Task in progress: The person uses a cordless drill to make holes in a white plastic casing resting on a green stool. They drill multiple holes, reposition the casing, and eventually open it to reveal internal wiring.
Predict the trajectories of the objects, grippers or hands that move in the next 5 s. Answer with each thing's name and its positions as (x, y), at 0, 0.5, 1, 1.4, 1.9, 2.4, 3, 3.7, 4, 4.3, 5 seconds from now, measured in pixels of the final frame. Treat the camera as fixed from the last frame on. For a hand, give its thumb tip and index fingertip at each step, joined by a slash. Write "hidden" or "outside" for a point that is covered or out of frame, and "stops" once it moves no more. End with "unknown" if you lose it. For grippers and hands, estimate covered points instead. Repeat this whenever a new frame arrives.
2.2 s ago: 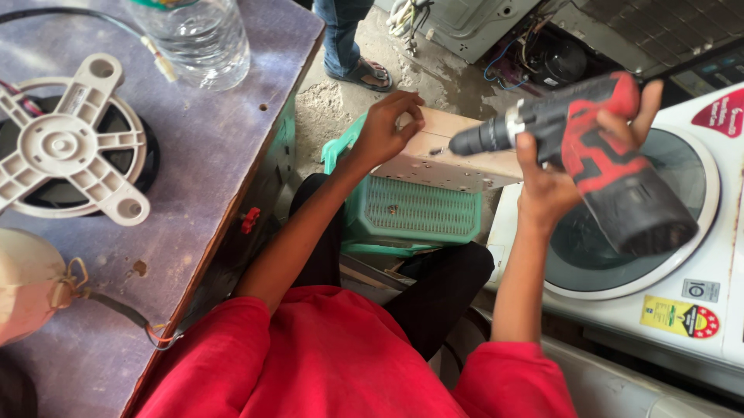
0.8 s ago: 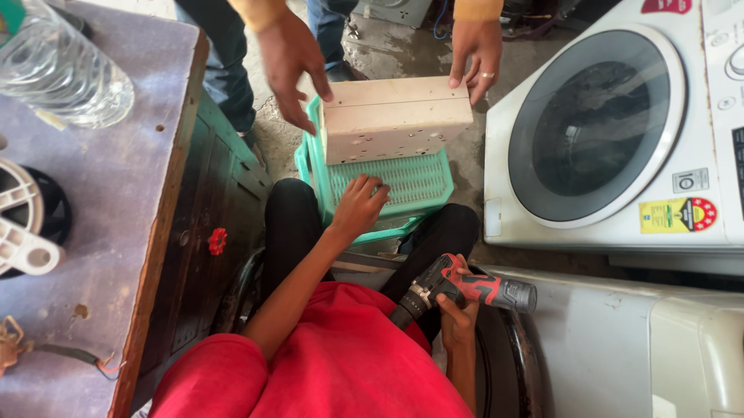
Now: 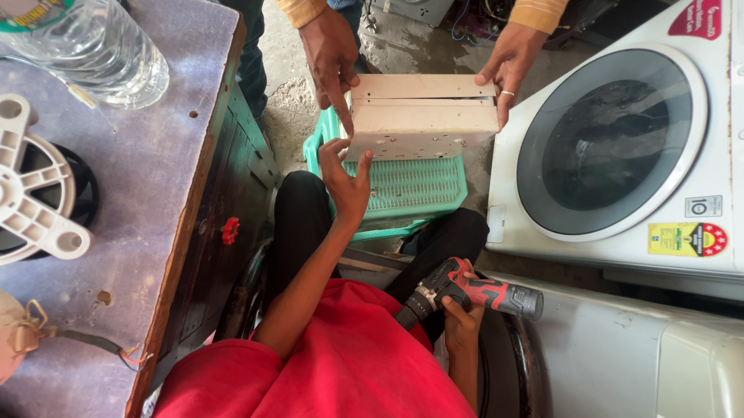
red and black cordless drill: (463, 290) (461, 288) (460, 287) (461, 288) (460, 285) (459, 287) (460, 288) (569, 216) (534, 148) (456, 65) (431, 49)
left hand: (372, 150)/(350, 142) (369, 153)/(347, 150) (359, 190)/(344, 173) (357, 187)/(346, 171) (347, 167)/(343, 159) (352, 169)/(343, 149) (346, 171)/(336, 151) (470, 216)/(477, 168) (453, 155)/(463, 100) (404, 101)/(409, 55) (379, 81)/(393, 39)
right hand: (444, 300)/(467, 271) (442, 300)/(465, 272) (442, 303)/(464, 273) (443, 303)/(465, 272) (442, 302)/(464, 271) (441, 295)/(462, 273) (442, 294)/(463, 275) (507, 207)/(577, 196) (485, 135)/(566, 102) (417, 78)/(477, 21) (394, 63)/outside

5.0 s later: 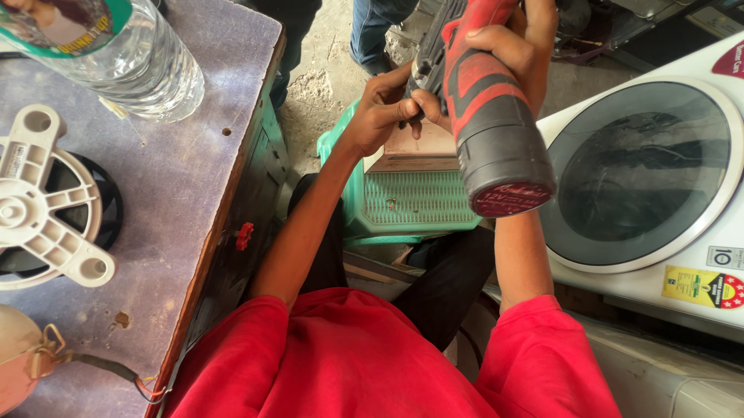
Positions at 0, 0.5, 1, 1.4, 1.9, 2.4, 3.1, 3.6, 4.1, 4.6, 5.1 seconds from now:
red and black cordless drill: (477, 79) (475, 80) (493, 80) (507, 68) (477, 92) (494, 74) (516, 87) (555, 90) (668, 114) (663, 143) (673, 129)
left hand: (417, 104)/(434, 58) (418, 105)/(433, 59) (425, 112)/(434, 59) (428, 110)/(435, 74) (387, 73)/(431, 82) (401, 99)/(408, 90) (410, 129)/(401, 116) (416, 133)/(417, 120) (405, 192)/(409, 182) (577, 151)/(617, 67) (590, 129)/(614, 53)
right hand: (437, 90)/(494, 31) (437, 86)/(489, 30) (435, 106)/(476, 49) (439, 96)/(483, 34) (414, 102)/(449, 54) (431, 105)/(482, 35) (440, 107)/(514, 46) (475, 112)/(542, 67) (579, 112)/(675, 94) (592, 161)/(715, 114) outside/(668, 110)

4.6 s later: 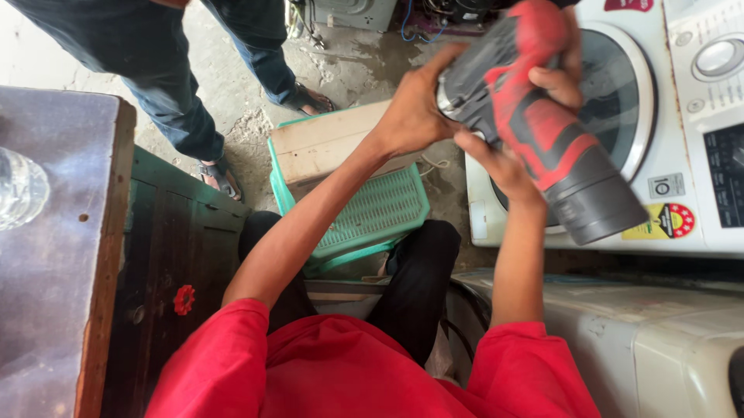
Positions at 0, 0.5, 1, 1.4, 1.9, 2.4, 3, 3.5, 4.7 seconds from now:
red and black cordless drill: (529, 104) (533, 88) (558, 94) (557, 77) (553, 75) (553, 74) (568, 73) (564, 65) (524, 250)
left hand: (470, 130)/(474, 43) (478, 105)/(465, 31) (479, 126)/(505, 66) (462, 103)/(491, 90) (461, 101)/(488, 91) (461, 103)/(487, 94) (457, 69)/(475, 83) (433, 96)/(442, 102) (433, 112)/(429, 104)
right hand: (464, 142)/(548, 69) (606, 65)/(519, 73) (521, 118)/(517, 122) (524, 106)/(518, 106) (533, 104)/(521, 98) (530, 103)/(517, 98) (539, 110)/(538, 112) (533, 103)/(532, 103) (508, 265)/(504, 236)

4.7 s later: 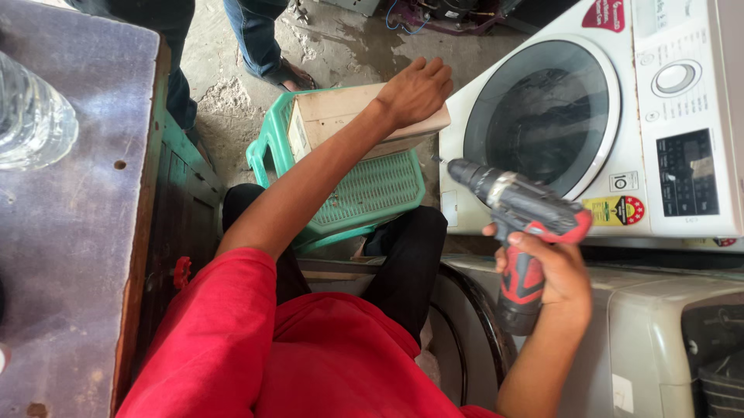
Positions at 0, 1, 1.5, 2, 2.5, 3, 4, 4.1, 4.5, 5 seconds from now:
red and black cordless drill: (529, 226) (556, 101) (576, 74) (576, 50) (578, 56) (576, 62) (480, 259) (465, 271) (421, 319) (415, 322)
left hand: (438, 98)/(435, 90) (464, 85)/(469, 102) (463, 76)/(464, 98) (459, 67)/(452, 98) (456, 58)/(458, 88) (455, 61)/(461, 75) (430, 102)/(425, 91) (429, 106)/(424, 85) (427, 90)/(420, 77) (435, 117)/(418, 74)
right hand: (516, 239)/(509, 214) (538, 117)/(529, 105) (543, 89)/(532, 87) (546, 78)/(534, 81) (543, 82)/(536, 89) (549, 85)/(533, 84) (473, 261)/(468, 247) (458, 275)/(452, 261) (417, 324)/(404, 317) (415, 331)/(435, 330)

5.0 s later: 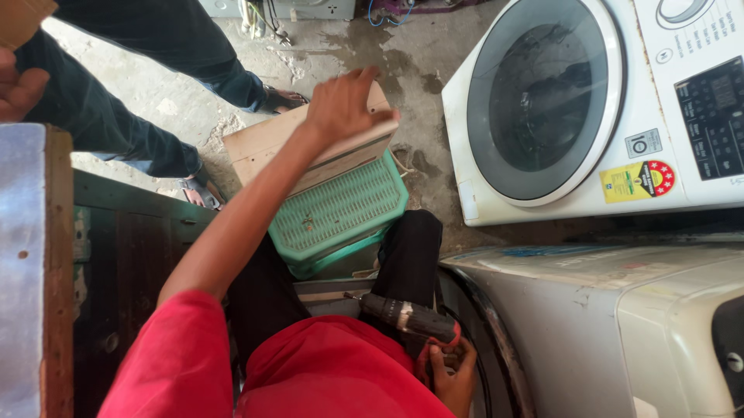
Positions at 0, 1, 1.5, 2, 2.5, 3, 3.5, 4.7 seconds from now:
red and black cordless drill: (428, 332) (426, 331) (424, 326) (452, 298) (438, 244) (420, 242) (387, 51) (387, 51)
white plastic casing: (312, 139) (313, 140) (317, 143) (313, 118) stops
left hand: (393, 118)/(369, 76) (373, 160)/(344, 86) (322, 172)/(281, 124) (309, 174)/(279, 133) (280, 189)/(268, 161) (258, 228)/(249, 213) (251, 249)/(242, 234) (246, 245)/(230, 230)
right hand: (428, 343)/(455, 338) (424, 346)/(431, 327) (422, 343)/(425, 331) (460, 316)/(442, 285) (429, 270)/(422, 239) (396, 275)/(409, 245) (357, 313)/(382, 249) (380, 274)/(377, 267)

